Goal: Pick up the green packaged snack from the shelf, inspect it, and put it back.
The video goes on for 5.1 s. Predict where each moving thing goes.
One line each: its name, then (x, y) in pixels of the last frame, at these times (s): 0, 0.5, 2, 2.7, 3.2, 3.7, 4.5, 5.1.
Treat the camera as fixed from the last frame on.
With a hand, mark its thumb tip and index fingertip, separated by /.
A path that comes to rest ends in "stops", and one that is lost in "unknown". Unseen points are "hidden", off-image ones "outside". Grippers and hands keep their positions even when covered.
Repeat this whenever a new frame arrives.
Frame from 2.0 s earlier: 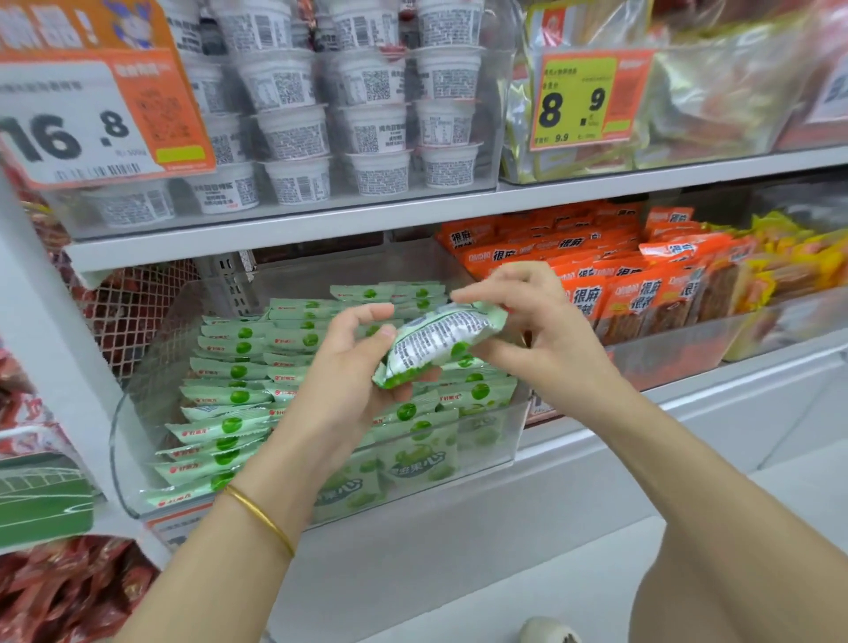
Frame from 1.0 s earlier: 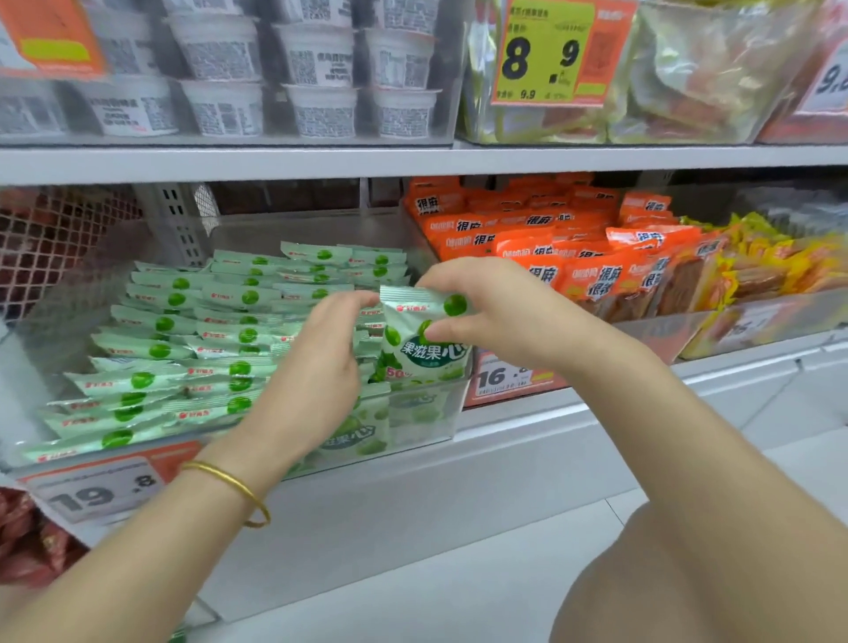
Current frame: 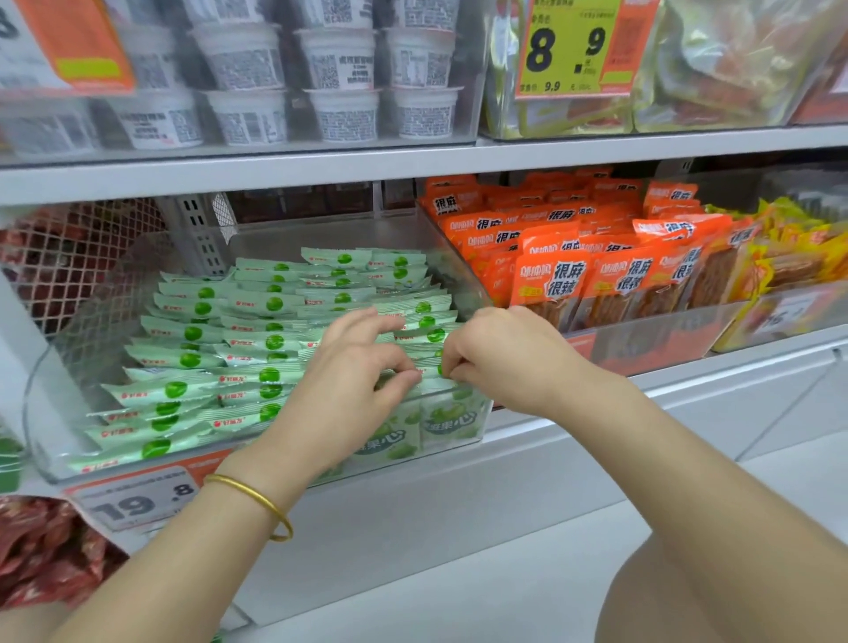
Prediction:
green snack packet: hidden (433, 367) (394, 282) (374, 247) (384, 263) (384, 272) (444, 316) (438, 355)
left hand: (418, 368)/(418, 376) (409, 357)/(408, 328) (386, 337)/(377, 220) (379, 283)/(374, 224) (393, 309)/(388, 217) (370, 291)/(370, 224) (334, 292)/(356, 272) (379, 306)/(393, 297)
right hand: (447, 355)/(432, 362) (418, 348)/(416, 342) (430, 255)/(409, 212) (423, 235)/(411, 194) (417, 263)/(411, 213) (417, 256)/(413, 217) (450, 307)/(435, 260) (417, 341)/(403, 304)

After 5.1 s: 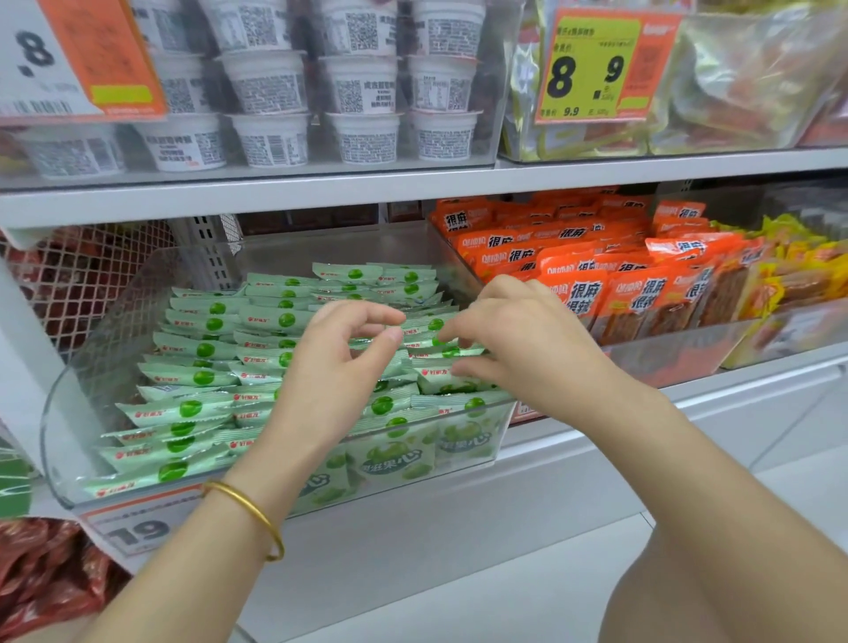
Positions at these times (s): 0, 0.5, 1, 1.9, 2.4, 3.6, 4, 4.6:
green snack packet: hidden hidden (438, 354) (396, 296) (395, 294) (399, 262) (398, 268) (377, 284)
left hand: (398, 326)/(413, 317) (426, 373)/(428, 380) (419, 356)/(417, 327) (364, 283)/(375, 276) (402, 358)/(379, 231) (394, 316)/(398, 219) (389, 320)/(390, 222) (338, 280)/(314, 247)
right hand: (435, 361)/(421, 323) (456, 388)/(458, 387) (438, 348)/(431, 345) (419, 279)/(396, 242) (440, 260)/(420, 228) (453, 261)/(442, 214) (452, 270)/(439, 227) (455, 268)/(416, 248)

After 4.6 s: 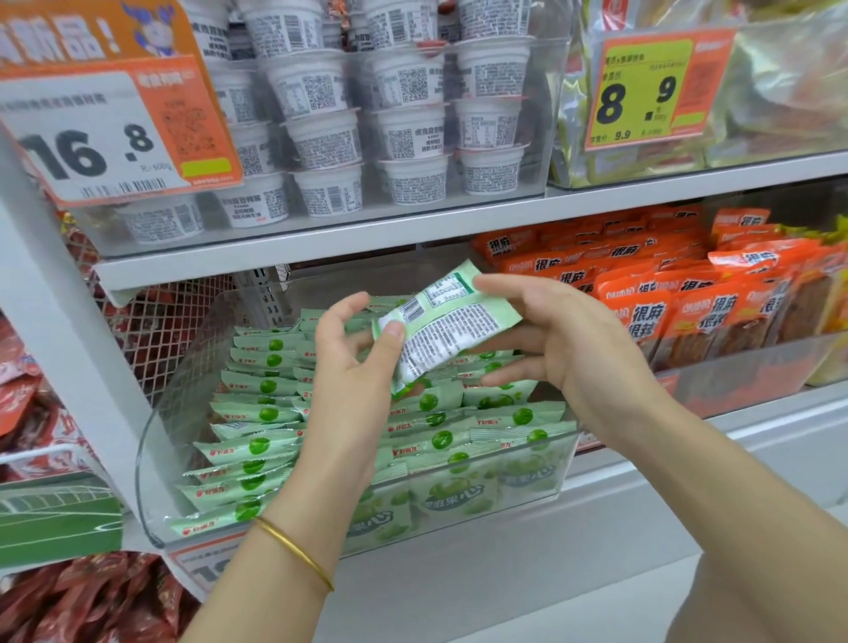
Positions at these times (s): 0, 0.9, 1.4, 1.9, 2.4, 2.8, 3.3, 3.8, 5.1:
green snack packet: (444, 326) (504, 375) (506, 397) stops
green snack packet: hidden hidden hidden (496, 383) (481, 369) (477, 335) (456, 329) (477, 316) (437, 322)
left hand: (396, 317)/(371, 286) (425, 337)/(442, 322) (460, 367)/(464, 356) (450, 363)/(450, 353) (461, 369)/(446, 332) (452, 331)/(460, 311) (430, 325)/(429, 300) (465, 348)/(444, 291) (437, 359)/(432, 275)
right hand: (513, 301)/(473, 283) (509, 342)/(489, 333) (494, 368)/(485, 353) (505, 331)/(476, 328) (487, 332)/(476, 333) (489, 290)/(478, 285) (481, 297)/(465, 274) (504, 298)/(510, 281) (468, 304)/(460, 273)

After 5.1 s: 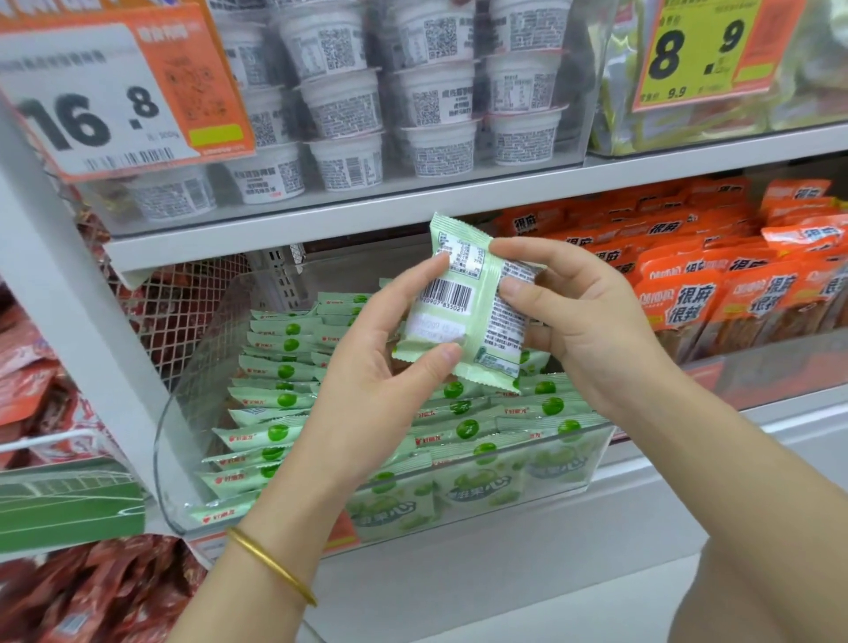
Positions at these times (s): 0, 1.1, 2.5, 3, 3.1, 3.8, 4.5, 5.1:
green snack packet: (466, 305) (527, 331) hidden hidden hidden (525, 371) stops
green snack packet: hidden hidden hidden (489, 347) (488, 346) (503, 305) (486, 319) (492, 294)
left hand: (464, 344)/(459, 253) (453, 334)/(482, 280) (442, 343)/(462, 294) (434, 340)/(456, 298) (434, 341)/(458, 300) (489, 331)/(491, 296) (488, 372)/(450, 244) (525, 356)/(471, 267)
right hand: (497, 285)/(489, 251) (519, 338)/(511, 301) (470, 395)/(478, 371) (486, 347)/(488, 350) (486, 345)/(489, 349) (530, 273)/(520, 224) (522, 275)/(503, 255) (518, 277)/(510, 245)

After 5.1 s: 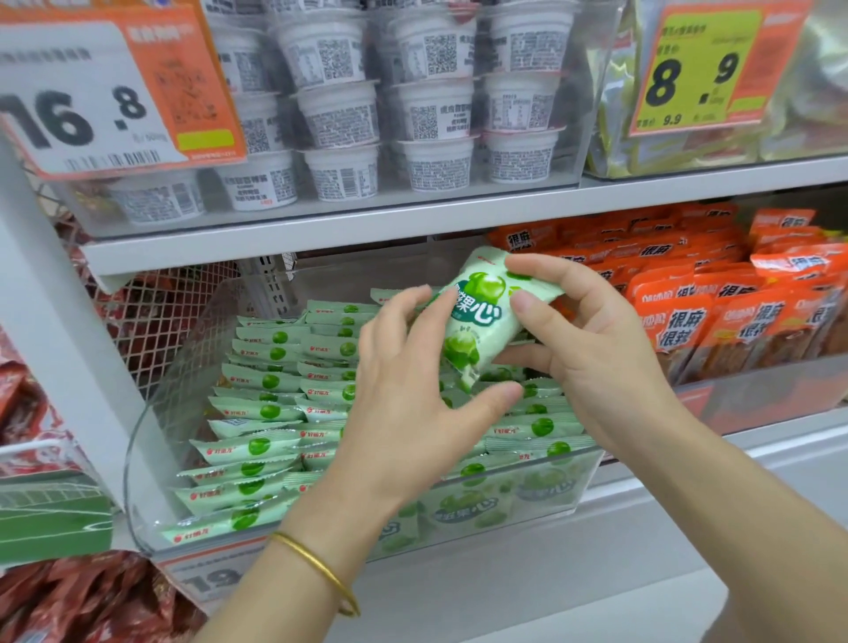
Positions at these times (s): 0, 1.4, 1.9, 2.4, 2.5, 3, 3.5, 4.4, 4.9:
green snack packet: (485, 312) (459, 326) (501, 336) (499, 356) (501, 356) (477, 361) hidden hidden hidden
left hand: (516, 377)/(464, 283) (405, 306)/(389, 286) (413, 309)/(422, 287) (434, 373)/(450, 333) (433, 373)/(449, 334) (440, 369)/(454, 326) (418, 366)/(445, 325) (453, 345)/(439, 297) (450, 316)/(463, 305)
right hand: (511, 296)/(504, 263) (545, 344)/(499, 291) (516, 317)/(506, 303) (514, 338)/(494, 334) (520, 337)/(497, 331) (478, 360)/(463, 323) (460, 383)/(462, 373) (475, 304)/(473, 308) (522, 291)/(508, 238)

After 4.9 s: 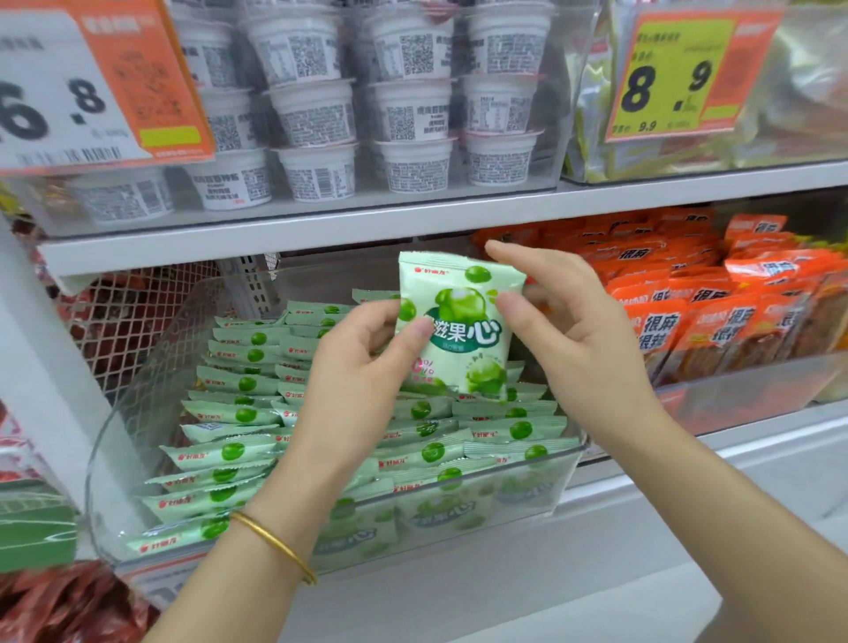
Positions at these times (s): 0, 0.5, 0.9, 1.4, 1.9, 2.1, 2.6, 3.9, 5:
green snack packet: (457, 325) (466, 327) (465, 332) (453, 326) (423, 306) (440, 329) (450, 344) (471, 342) hidden
left hand: (428, 320)/(442, 308) (451, 385)/(447, 294) (446, 379)/(434, 272) (425, 342)/(411, 265) (404, 331)/(403, 265) (412, 326)/(411, 274) (434, 369)/(438, 290) (416, 368)/(420, 363) (439, 357)/(448, 335)
right hand: (500, 295)/(485, 241) (502, 294)/(490, 266) (502, 297)/(491, 270) (492, 304)/(491, 281) (462, 293)/(460, 247) (463, 307)/(472, 229) (486, 306)/(480, 270) (484, 324)/(467, 313) (473, 329)/(456, 330)

